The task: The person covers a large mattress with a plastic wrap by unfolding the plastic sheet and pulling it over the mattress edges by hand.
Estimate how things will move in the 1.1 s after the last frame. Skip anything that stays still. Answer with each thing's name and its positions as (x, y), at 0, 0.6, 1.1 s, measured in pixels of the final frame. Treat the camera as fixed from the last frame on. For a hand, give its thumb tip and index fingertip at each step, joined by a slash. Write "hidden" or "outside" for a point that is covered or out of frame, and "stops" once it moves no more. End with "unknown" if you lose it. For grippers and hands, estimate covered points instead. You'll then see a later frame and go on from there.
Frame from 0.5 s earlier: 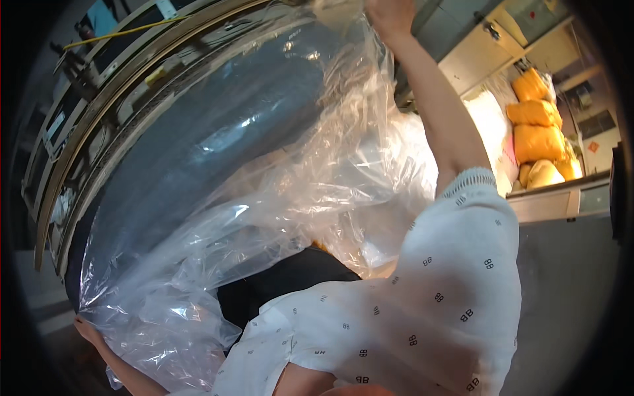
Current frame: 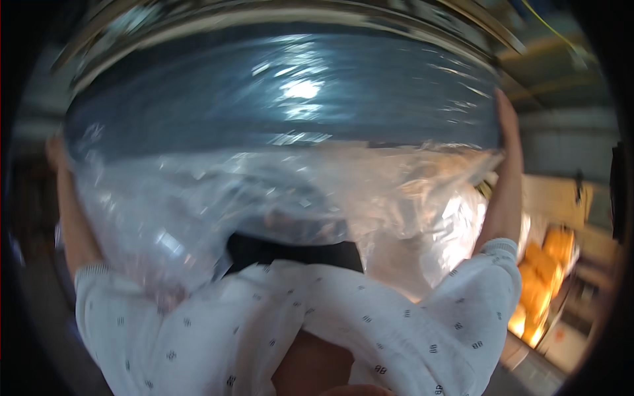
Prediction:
clear plastic wrap sheet: (287, 178) (224, 183) (204, 166)
left hand: (49, 149)/(46, 144) (53, 126)/(51, 131) (55, 131)/(56, 131)
right hand: (486, 85)/(490, 85) (217, 262)/(208, 242) outside

